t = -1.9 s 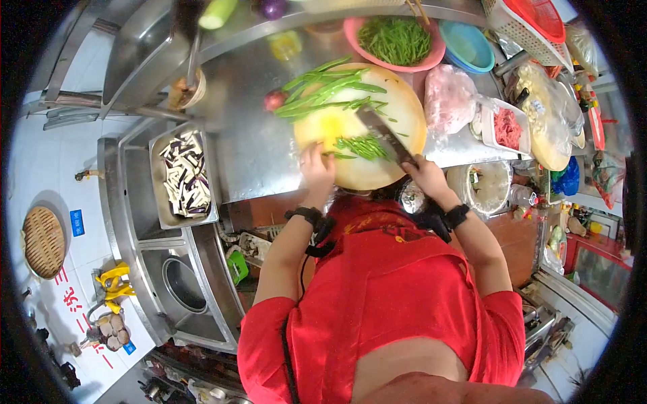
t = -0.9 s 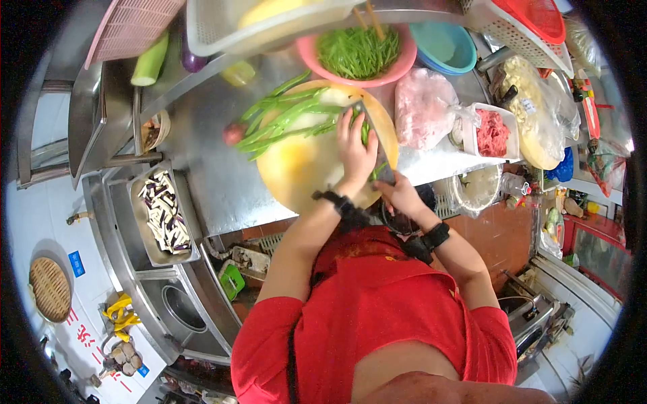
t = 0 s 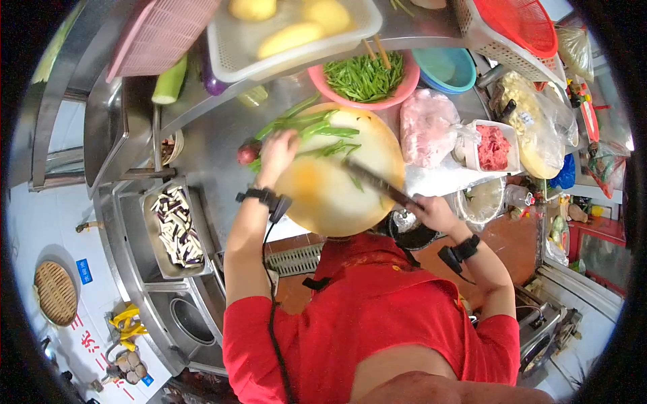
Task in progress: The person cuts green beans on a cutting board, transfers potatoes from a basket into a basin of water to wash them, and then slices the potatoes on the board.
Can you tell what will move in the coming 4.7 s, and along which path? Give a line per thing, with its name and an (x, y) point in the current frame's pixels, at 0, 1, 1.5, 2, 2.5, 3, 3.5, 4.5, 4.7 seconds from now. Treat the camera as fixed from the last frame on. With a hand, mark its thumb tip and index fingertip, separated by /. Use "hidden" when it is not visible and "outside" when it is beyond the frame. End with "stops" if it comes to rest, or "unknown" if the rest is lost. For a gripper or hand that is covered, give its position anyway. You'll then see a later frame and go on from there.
small red onion: (248, 154) (248, 154) (248, 154) (248, 154) (248, 154) (248, 154) (248, 158) (250, 169) (254, 171)
bunch of whole green beans: (303, 131) (304, 147) (302, 147) (306, 142) (309, 141) (314, 145) (316, 154) (313, 154) (316, 162)
left hand: (296, 140)/(293, 131) (313, 176)/(303, 169) (311, 183)/(311, 178) (298, 174)/(292, 172) (293, 183)/(292, 177) (294, 167)/(296, 154) (286, 135)/(282, 117) (286, 161)/(283, 161) (313, 193)/(309, 192)
right hand: (410, 208)/(414, 203) (397, 212)/(404, 210) stops

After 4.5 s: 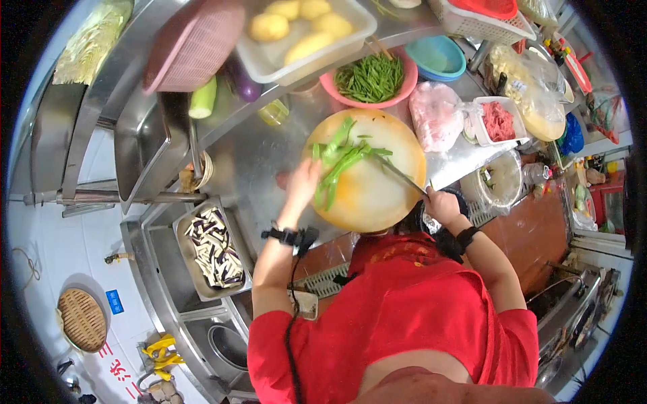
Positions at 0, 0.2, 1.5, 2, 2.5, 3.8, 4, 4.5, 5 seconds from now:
steel cleaver: (400, 175) (402, 174) (399, 173) (398, 192) (390, 193) (376, 195) stops
flat green bean: hidden hidden (374, 203) (370, 200) (372, 199) (365, 199) (365, 200) (361, 203) (359, 202)
left hand: (317, 163)/(314, 165) (345, 194)/(341, 195) (354, 201)/(350, 195) (357, 210)/(356, 205) (355, 213)/(357, 207) (353, 213)/(354, 207) (356, 214)/(356, 208) (348, 215)/(347, 210) (349, 210)/(348, 207)
right hand: (425, 198)/(430, 196) (425, 197)/(430, 194) (426, 196)/(431, 193) (432, 206)/(432, 197) (427, 204)/(429, 195) (411, 206)/(418, 201) (407, 205)/(415, 199) (402, 208)/(410, 202) (404, 208)/(411, 202)

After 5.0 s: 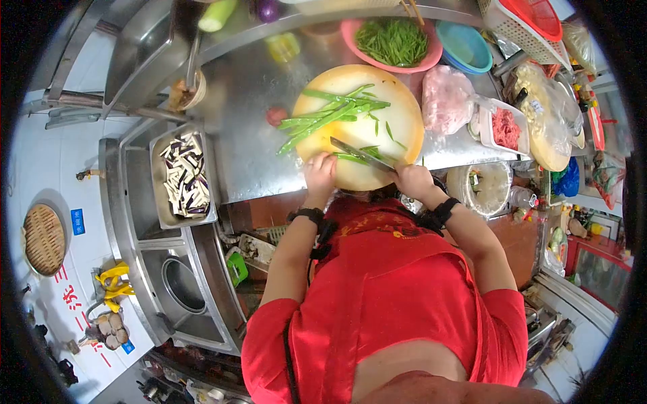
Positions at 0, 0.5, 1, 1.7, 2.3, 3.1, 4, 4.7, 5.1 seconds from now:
steel cleaver: (361, 154) (359, 155) (353, 156) (347, 160) (353, 156) (385, 140) (385, 140) (385, 150) (378, 153)
pile of sliced green beans: (370, 151) (370, 151) (370, 151) (370, 151) (370, 151) (385, 131) stops
left hand: (334, 162)/(334, 158) (335, 163)/(335, 158) (331, 162)/(330, 160) (306, 156)/(304, 153) (301, 149)/(295, 140) (311, 152)/(307, 141) (313, 141)/(317, 130) (332, 160)/(333, 149) (333, 161)/(334, 150)
right hand: (391, 175)/(399, 172) (390, 174)/(400, 172) (385, 175)/(394, 173) (382, 176)/(389, 172) (385, 176)/(393, 170) (410, 167)/(418, 167) (410, 171)/(418, 169) (412, 176)/(420, 172) (408, 173)/(417, 170)

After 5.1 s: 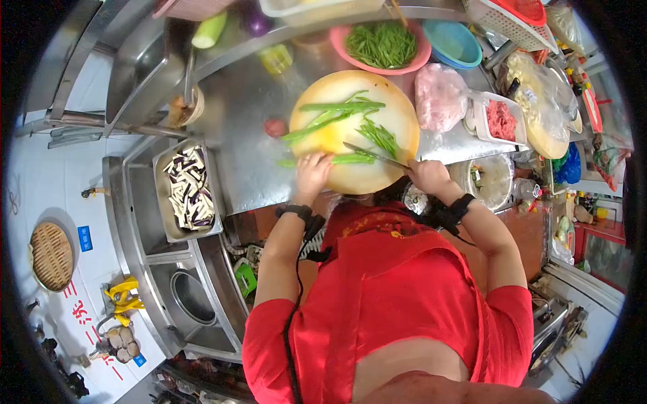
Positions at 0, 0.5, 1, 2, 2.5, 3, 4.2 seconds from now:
steel cleaver: (375, 156) (367, 155) (364, 154) (357, 155) (359, 154) (354, 156) (349, 157)
right hand: (406, 173)/(415, 169) (398, 173)/(407, 170) (395, 171)/(403, 164) (388, 171)/(397, 168) (391, 169)/(396, 161) (386, 173)/(389, 163) (382, 173)/(388, 163)

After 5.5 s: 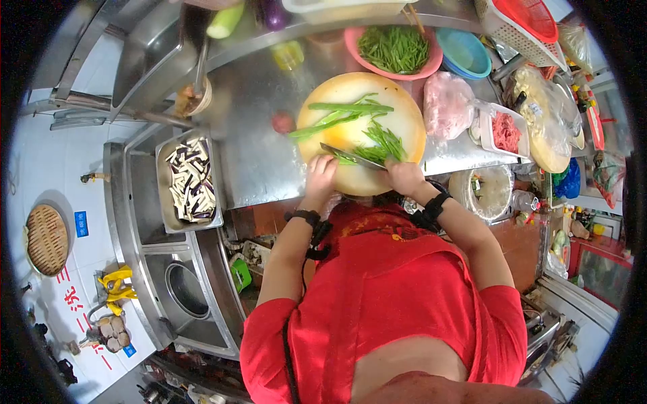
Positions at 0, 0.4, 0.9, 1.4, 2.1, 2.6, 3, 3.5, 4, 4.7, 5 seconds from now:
steel cleaver: (352, 157) (348, 155) (350, 156) (343, 155) (344, 155) (335, 155) (341, 156) (356, 151) (348, 154) (356, 154) (354, 157)
left hand: (335, 168)/(338, 163) (329, 168)/(331, 163) (331, 168)/(331, 163) (331, 167)/(332, 163) (330, 167)/(329, 164) (330, 165)/(329, 162) (337, 165)/(335, 164) (338, 168)/(340, 161) (330, 166)/(329, 162) (332, 159)/(330, 155) (327, 163)/(324, 159)
right hand: (381, 174)/(392, 169) (377, 173)/(386, 170) (381, 174)/(389, 171) (372, 176)/(383, 172) (372, 174)/(383, 171) (363, 175)/(374, 171) (368, 177)/(379, 173) (382, 174)/(393, 172) (374, 175)/(385, 171) (382, 177)/(392, 176) (381, 178)/(391, 174)

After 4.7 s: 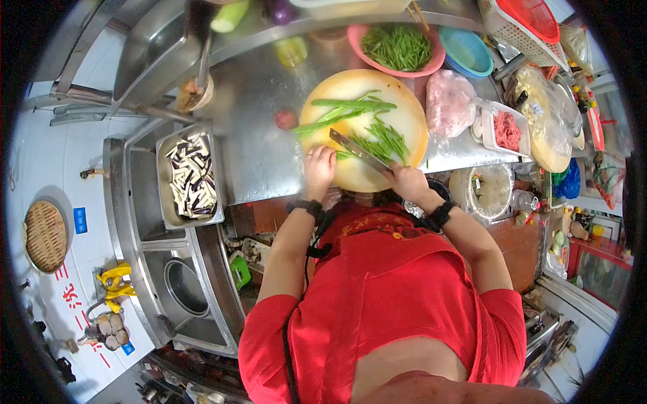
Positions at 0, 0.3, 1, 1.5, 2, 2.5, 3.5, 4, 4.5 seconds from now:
steel cleaver: (359, 150) (357, 153) (356, 150) (354, 151) (358, 151) (349, 159) (347, 156) (372, 141) (419, 141)
pair of long green beans: (342, 156) (338, 156) (337, 156) (342, 153) (343, 153) (331, 157) (327, 159) (329, 155) hidden
left hand: (334, 155)/(332, 151) (330, 159)/(326, 155) (330, 162)/(328, 158) (338, 157)/(335, 153) (339, 161)/(336, 157) (328, 164)/(325, 162) (322, 165)/(320, 164) (328, 163)/(322, 157) (392, 152)/(371, 130)
right hand: (385, 173)/(395, 172) (384, 175)/(393, 171) (383, 171)/(393, 169) (380, 174)/(391, 171) (384, 174)/(394, 171) (379, 178)/(388, 174) (377, 175)/(386, 170) (396, 167)/(406, 165) (428, 170)/(429, 175)

